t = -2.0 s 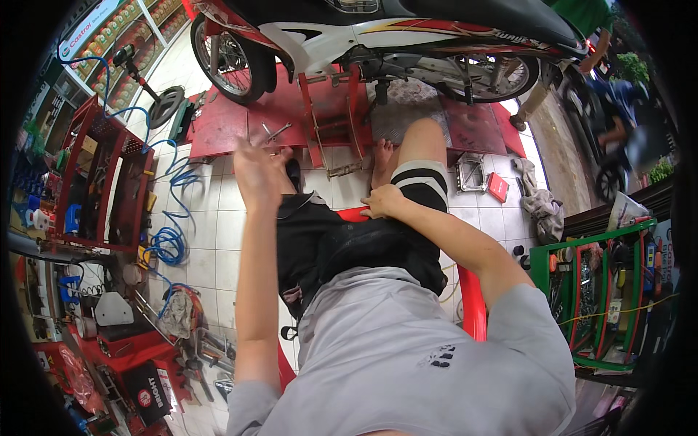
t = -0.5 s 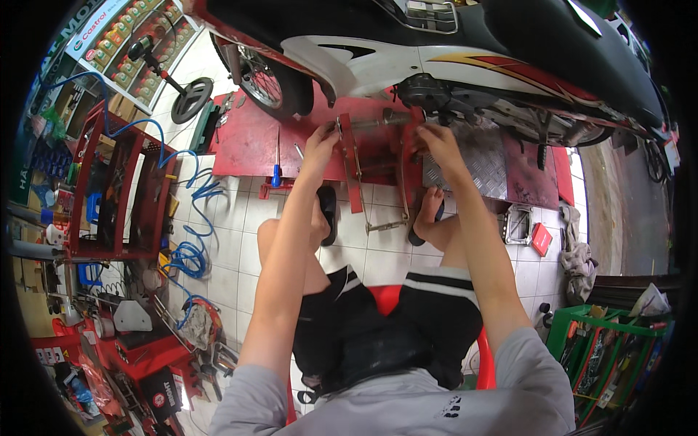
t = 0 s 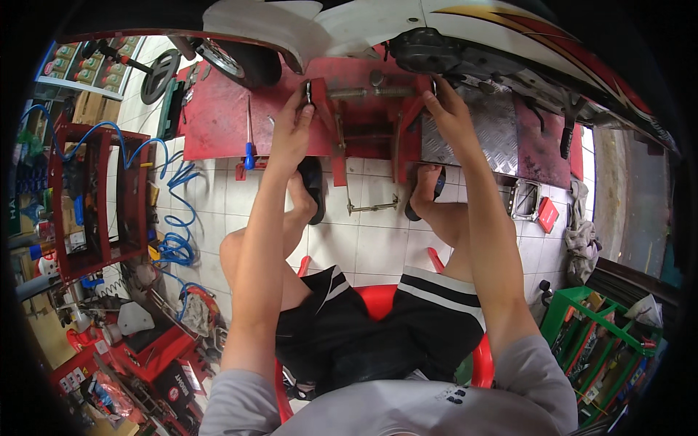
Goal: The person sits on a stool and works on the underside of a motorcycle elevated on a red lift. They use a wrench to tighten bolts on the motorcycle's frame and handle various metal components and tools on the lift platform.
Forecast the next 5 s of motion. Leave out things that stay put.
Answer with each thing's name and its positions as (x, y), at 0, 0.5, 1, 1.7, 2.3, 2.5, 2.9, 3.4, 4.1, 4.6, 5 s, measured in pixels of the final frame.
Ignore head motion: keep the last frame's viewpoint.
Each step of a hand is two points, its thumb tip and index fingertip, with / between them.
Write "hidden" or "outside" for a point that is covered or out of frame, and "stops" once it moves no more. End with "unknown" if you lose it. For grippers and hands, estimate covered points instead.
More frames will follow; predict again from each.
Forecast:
threaded clamp screw with round handwheel: (336, 94) (335, 96) (339, 98) (336, 98) (333, 97) (335, 97) (329, 97) (330, 98) (324, 98) (326, 98) (310, 95)
left hand: (314, 104)/(311, 84) (285, 99)/(306, 118) (275, 97)/(293, 95) (287, 98)/(300, 98) (275, 98)/(288, 96) (274, 95)/(292, 89) (270, 98)/(285, 97) stops
right hand: (425, 92)/(427, 74) (425, 92)/(426, 72) (427, 92)/(430, 74) (434, 90)/(440, 68) (375, 117)/(357, 110) (375, 110)/(358, 110) (377, 108)/(364, 108) (376, 107)/(359, 104) (386, 107)/(367, 101) (386, 107)/(368, 102) (386, 108)/(371, 106)

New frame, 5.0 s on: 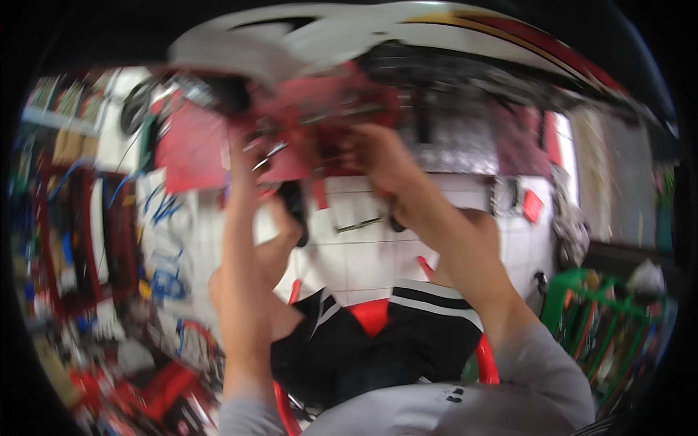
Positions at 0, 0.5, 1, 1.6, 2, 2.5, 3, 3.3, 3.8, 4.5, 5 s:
threaded clamp screw with round handwheel: (292, 119) (298, 120) (307, 120) (304, 121) (308, 117) (301, 116) (310, 116) (301, 122) stops
left hand: (252, 126)/(269, 125) (254, 126)/(269, 127) (253, 121)/(270, 119) (260, 121)/(277, 120) (259, 114)/(279, 114) (266, 108)/(282, 106) (264, 109)/(276, 108) (252, 119)/(269, 117) (243, 122)/(262, 124) (248, 123)/(258, 119) (248, 126)/(264, 124)
right hand: (367, 126)/(353, 125) (362, 131)/(347, 129) (364, 132)/(347, 125) (359, 134)/(341, 130) (636, 87)/(530, 51) (583, 83)/(584, 81) (484, 58)/(478, 53) (337, 153)/(329, 151) (337, 139)/(332, 123) (347, 128)/(333, 121) (351, 127)/(336, 122)

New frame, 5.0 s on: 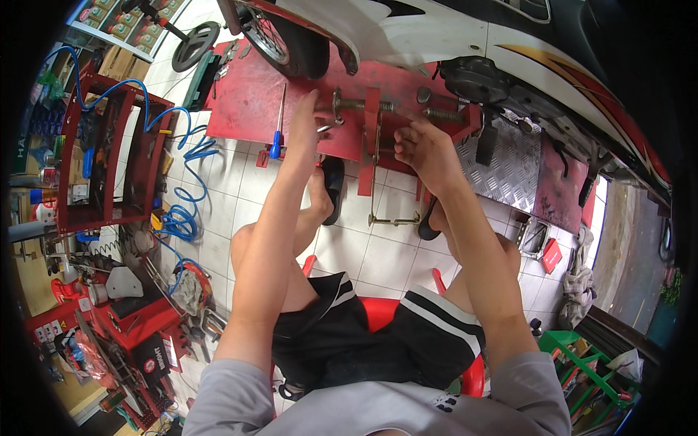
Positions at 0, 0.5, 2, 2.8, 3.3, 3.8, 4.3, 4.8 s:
left hand: (309, 93)/(323, 96) (304, 92)/(320, 96) (320, 90)/(336, 102) (333, 97)/(331, 94) (322, 88)/(324, 74) (319, 97)/(330, 97) (316, 98)/(326, 90) (312, 95)/(327, 90)
right hand: (414, 123)/(398, 114) (411, 125)/(395, 111) (408, 126)/(392, 107) (409, 120)/(400, 102) (396, 117)/(394, 105) (389, 102)/(385, 107) (385, 101)/(383, 105) (384, 109)/(383, 106)

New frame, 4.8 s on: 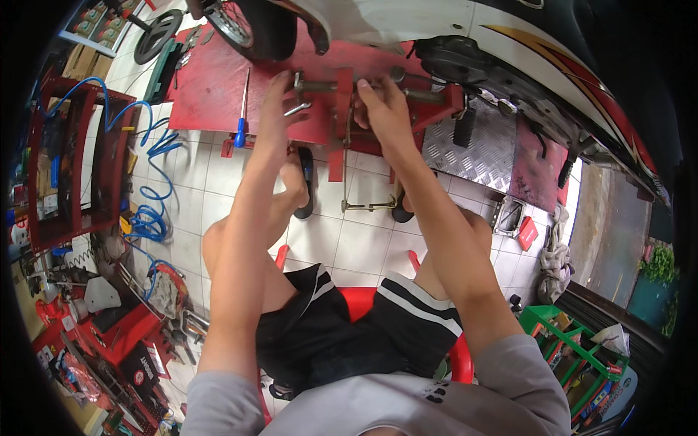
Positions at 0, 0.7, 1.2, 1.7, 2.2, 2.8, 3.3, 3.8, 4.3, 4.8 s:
left hand: (282, 76)/(298, 70) (309, 95)/(307, 66) (275, 73)/(288, 77) (279, 72)/(294, 78) (281, 79)/(294, 75) (273, 81)/(286, 75) (275, 74)/(288, 80) (273, 75)/(287, 80) (273, 68)/(284, 69) (262, 65)/(280, 72)
right hand: (360, 89)/(358, 86) (369, 85)/(356, 98) (376, 99)/(364, 91) (374, 102)/(366, 92) (375, 103)/(369, 91) (375, 103)/(365, 95) (376, 104)/(366, 93) (373, 108)/(364, 94) stops

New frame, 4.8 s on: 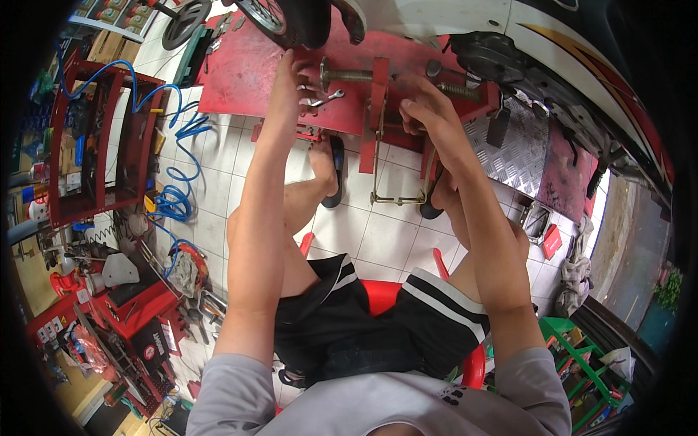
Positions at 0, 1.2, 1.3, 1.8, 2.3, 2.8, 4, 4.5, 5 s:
left hand: (293, 51)/(312, 60) (315, 67)/(329, 57) (312, 70)/(327, 60) (311, 68)/(331, 58) (291, 52)/(326, 73) (307, 55)/(324, 75) (313, 63)/(328, 62) (309, 63)/(323, 85) (310, 65)/(326, 75)
right hand: (404, 103)/(397, 84) (401, 108)/(395, 82) (400, 108)/(393, 82) (399, 111)/(395, 84) (399, 110)/(393, 83) (399, 112)/(394, 82) (395, 116)/(393, 86) stops

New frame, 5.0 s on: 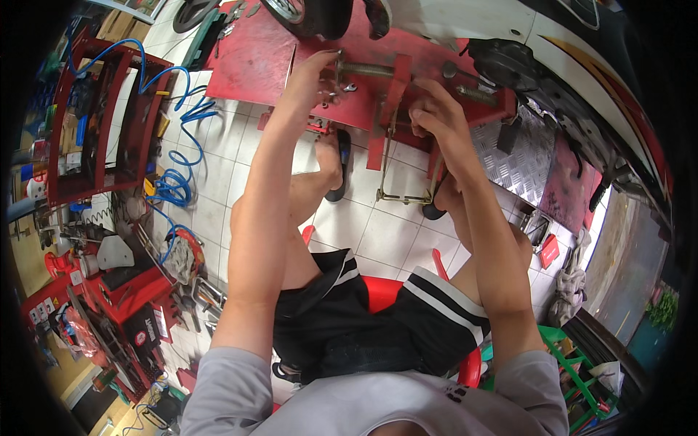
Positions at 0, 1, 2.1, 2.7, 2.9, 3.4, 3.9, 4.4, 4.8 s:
left hand: (331, 55)/(345, 67) (347, 49)/(356, 49) (340, 56)/(350, 57) (341, 58)/(349, 63) (343, 52)/(352, 60) (363, 77)/(363, 69) (369, 73)/(370, 66) (376, 64)/(377, 60) (375, 65)/(377, 64)

